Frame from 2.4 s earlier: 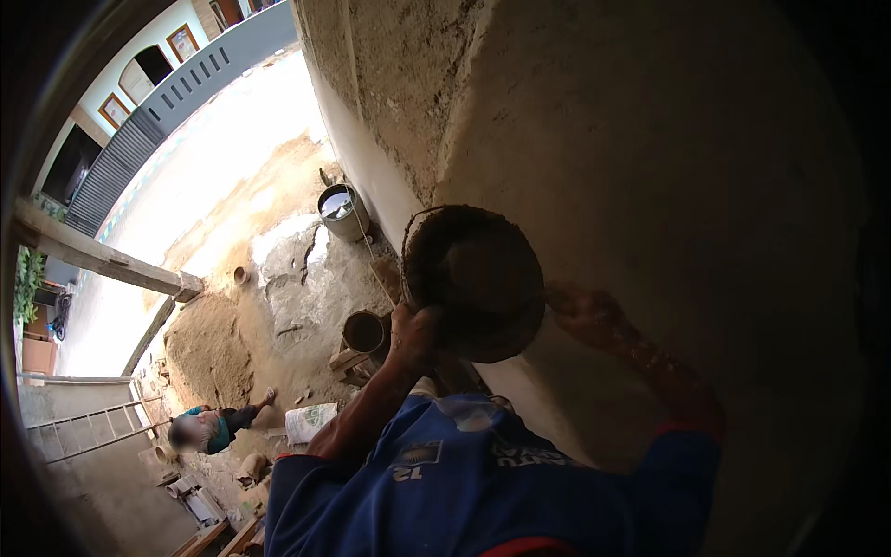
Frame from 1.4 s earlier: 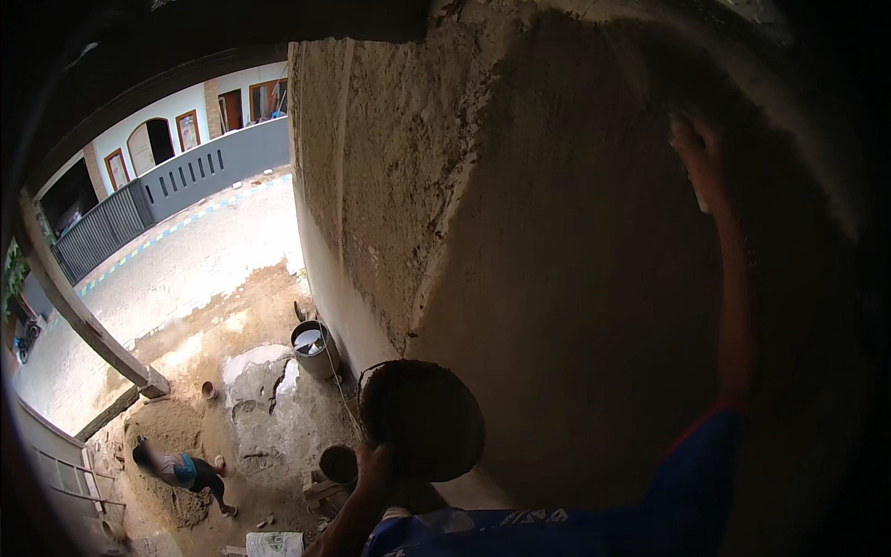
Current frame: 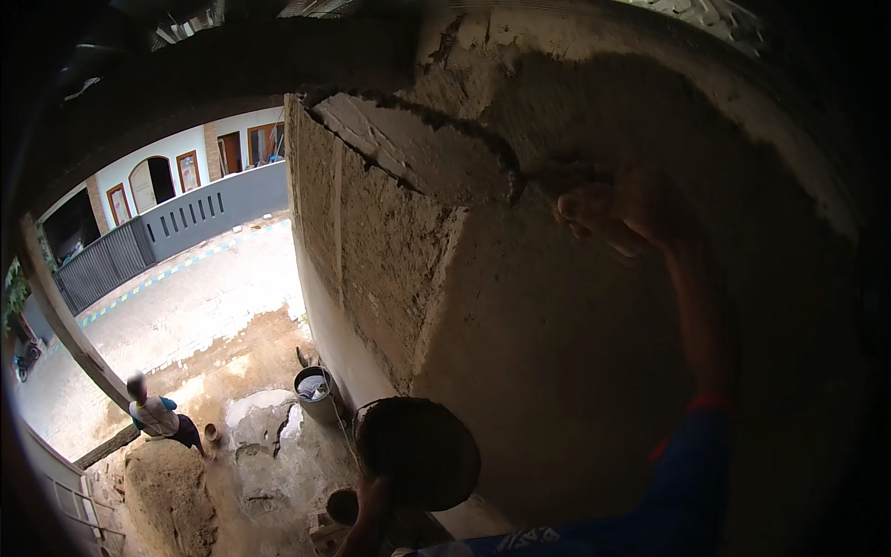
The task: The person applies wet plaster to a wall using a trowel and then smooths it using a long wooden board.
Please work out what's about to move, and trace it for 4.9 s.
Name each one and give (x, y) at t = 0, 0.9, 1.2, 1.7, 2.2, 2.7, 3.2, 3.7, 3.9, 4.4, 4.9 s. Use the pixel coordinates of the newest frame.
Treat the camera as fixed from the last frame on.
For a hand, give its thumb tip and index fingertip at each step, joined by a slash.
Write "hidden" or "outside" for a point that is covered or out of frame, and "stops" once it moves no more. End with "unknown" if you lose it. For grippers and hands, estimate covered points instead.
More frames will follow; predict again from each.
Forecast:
mortar-coated black bucket: (418, 454) (475, 452) (537, 503) (575, 548) outside hidden hidden hidden hidden hidden hidden
pointed masonry trowel: (459, 164) (538, 413) (563, 509) (679, 512) hidden hidden hidden hidden hidden hidden hidden
left hand: (386, 476)/(389, 470) (438, 474)/(439, 472) (493, 524)/(496, 523) outside outside unknown
right hand: (562, 203)/(551, 170) (581, 432)/(570, 422) (591, 527)/(581, 507) (717, 524)/(737, 480) unknown

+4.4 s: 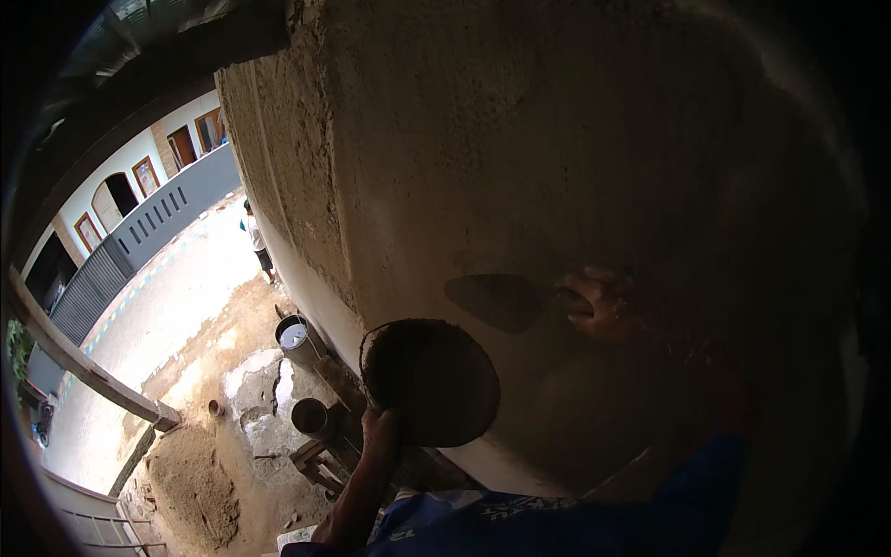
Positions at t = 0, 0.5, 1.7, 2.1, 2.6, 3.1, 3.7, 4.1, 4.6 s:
mortar-coated black bucket: (430, 383) (473, 378) (473, 388) (499, 375) (516, 376) (515, 391) (524, 375) (494, 384) (450, 395)
pointed masonry trowel: (510, 301) (497, 382) (553, 308) (532, 374) (540, 375) (588, 335) (552, 366) (516, 395) (490, 389)
left hand: (396, 407)/(402, 402) (437, 399)/(442, 395) (444, 417)/(448, 410) (467, 398)/(470, 390) (488, 398)/(489, 397) (497, 414)/(498, 406) (501, 401)/(501, 396) (470, 411)/(470, 407) (426, 430)/(428, 424)
right hand: (581, 306)/(577, 267) (528, 395)/(516, 376) (606, 325)/(595, 291) (559, 394)/(547, 371) (578, 394)/(574, 379) (647, 324)/(646, 302) (602, 354)/(591, 348) (555, 404)/(548, 389) (546, 376)/(533, 363)

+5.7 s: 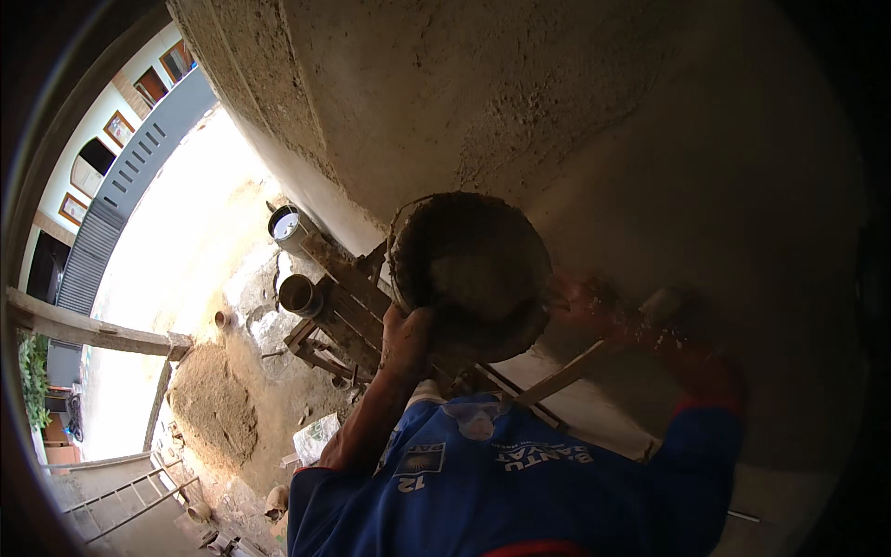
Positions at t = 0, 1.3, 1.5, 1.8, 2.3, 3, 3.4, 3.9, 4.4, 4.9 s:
mortar-coated black bucket: (471, 277) (487, 264) (507, 257) (503, 259) (496, 275) (509, 260) (495, 253) (468, 251) (429, 267) (479, 232)
pointed masonry trowel: (498, 287) (546, 227) (546, 272) (535, 260) (631, 209) (587, 229) (519, 273) (508, 41) hidden (530, 229)
left hand: (425, 312)/(431, 303) (451, 293)/(454, 281) (460, 287)/(465, 275) (457, 285)/(462, 275) (453, 279)/(459, 271) (460, 287)/(465, 274) (446, 285)/(453, 283) (429, 281)/(431, 264) (406, 298)/(410, 294) (430, 266)/(435, 255)
right hand: (547, 310)/(541, 287) (592, 286)/(580, 264) (577, 305)/(564, 296) (592, 285)/(586, 264) (729, 241)/(715, 185) (644, 264)/(636, 231) (568, 298)/(556, 273) (688, 94)/(660, 33) unknown

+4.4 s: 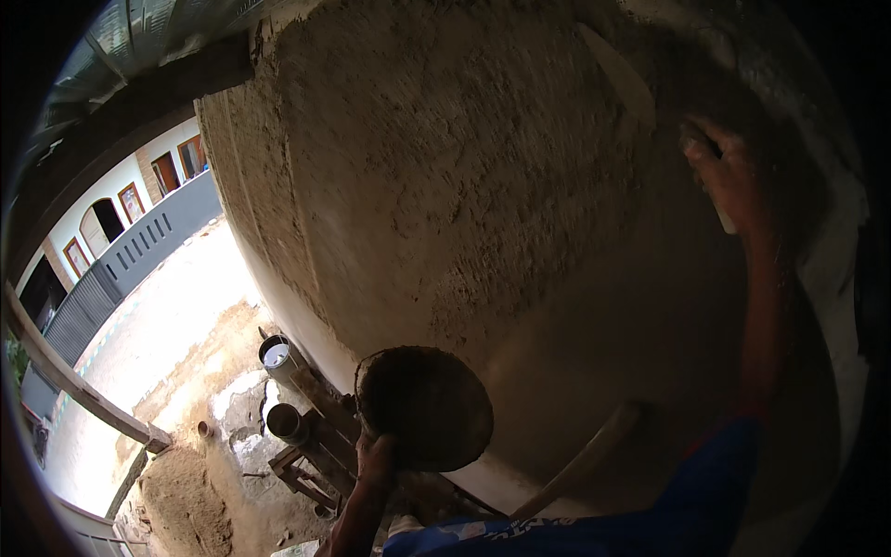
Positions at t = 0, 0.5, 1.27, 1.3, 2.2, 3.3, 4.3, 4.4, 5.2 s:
mortar-coated black bucket: (425, 408) (465, 385) (432, 379) (432, 379) (425, 380) (444, 371) (492, 386) (491, 386) (383, 361)
pointed masonry trowel: (638, 95) (511, 382) (416, 237) (406, 216) (487, 340) (492, 92) (529, 376) (522, 393) (340, 206)
left hand: (403, 430)/(407, 427) (423, 409)/(429, 401) (397, 400)/(400, 389) (398, 401)/(401, 390) (401, 394)/(407, 386) (407, 392)/(410, 388) (451, 404)/(453, 398) (449, 400)/(452, 394) (358, 387)/(363, 385)
right hand: (707, 145)/(710, 124) (549, 405)/(541, 381) (522, 256)/(517, 209) (522, 232)/(516, 185) (560, 359)/(557, 332) (630, 137)/(607, 98) (569, 414)/(570, 391) (563, 416)/(564, 393) (450, 186)/(458, 144)

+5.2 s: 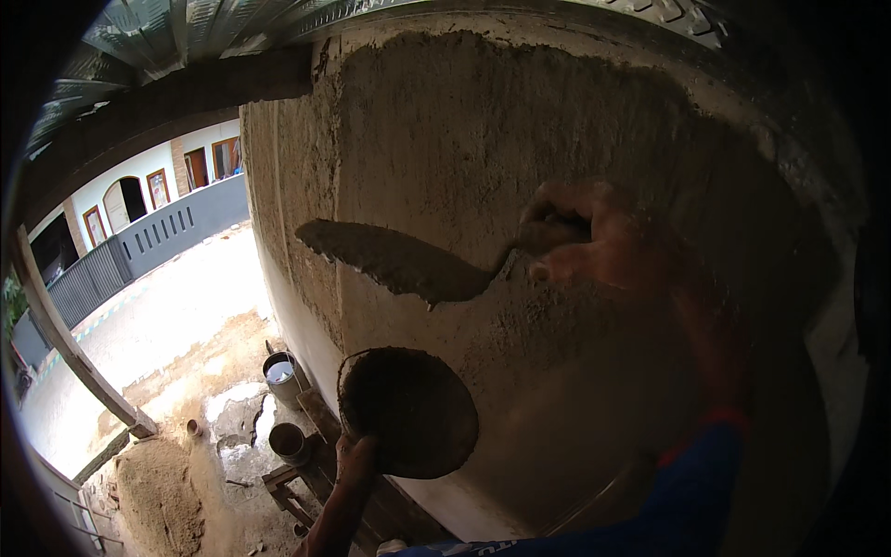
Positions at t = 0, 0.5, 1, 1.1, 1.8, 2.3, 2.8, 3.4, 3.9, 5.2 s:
mortar-coated black bucket: (409, 412) (397, 421) (436, 424) (459, 423) (471, 439) (428, 466) (413, 457) (482, 478) (467, 475) (426, 469)
pointed masonry trowel: (432, 267) (636, 105) (485, 384) (498, 393) (500, 438) (470, 427) (618, 286) (522, 478) (482, 485) (455, 465)
left hand: (381, 435)/(386, 434) (360, 442)/(364, 437) (400, 446)/(405, 434) (417, 445)/(423, 432) (433, 460)/(438, 456) (398, 475)/(400, 471) (381, 486)/(385, 482) (457, 504)/(455, 481) (442, 500)/(442, 483) (408, 490)/(406, 476)
right hand: (556, 274)/(555, 228) (664, 151)/(675, 138) (536, 400)/(519, 384) (537, 407)/(528, 389) (541, 453)/(541, 434) (543, 440)/(537, 407) (646, 337)/(654, 315) (556, 484)/(544, 476) (519, 500)/(518, 490) (496, 479)/(491, 461)

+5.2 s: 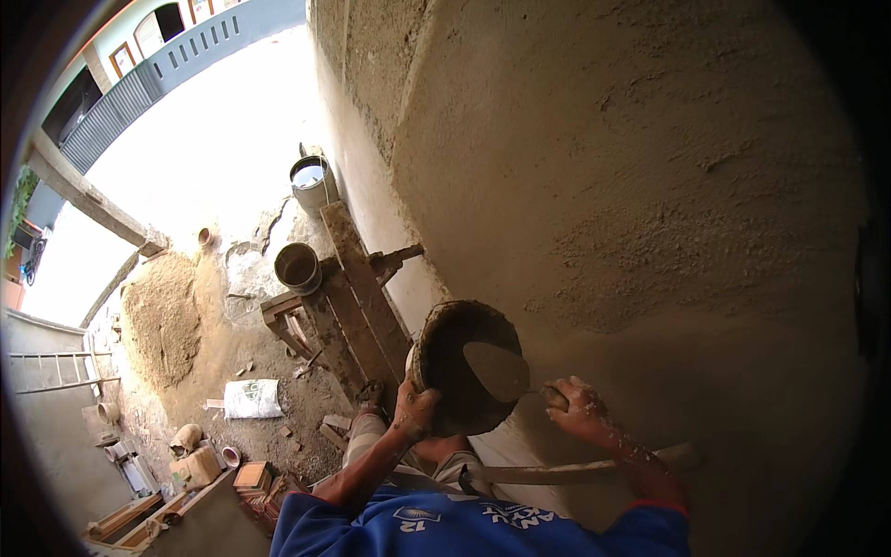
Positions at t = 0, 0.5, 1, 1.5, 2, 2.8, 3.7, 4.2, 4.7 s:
mortar-coated black bucket: (466, 368) (442, 314) (393, 177) (353, 140) (324, 165) (391, 123) (358, 127) (364, 151) (411, 122)
pointed masonry trowel: (507, 376) (498, 291) (419, 213) (389, 91) outside (428, 181) (341, 41) outside (454, 180)
left hand: (435, 393)/(436, 370) (409, 342)/(408, 314) (363, 210)/(363, 189) (318, 175)/(323, 166) (292, 196)/(295, 185) (344, 146)/(353, 142) (315, 164)/(319, 167) (322, 180)/(326, 173) (364, 135)/(373, 145)
right hand: (553, 413)/(553, 386) (550, 324)/(546, 307) (466, 238)/(464, 218) (448, 106)/(451, 89) outside (467, 195)/(456, 182) (454, 29)/(448, 10) (626, 10)/(643, 10) (526, 171)/(513, 164)

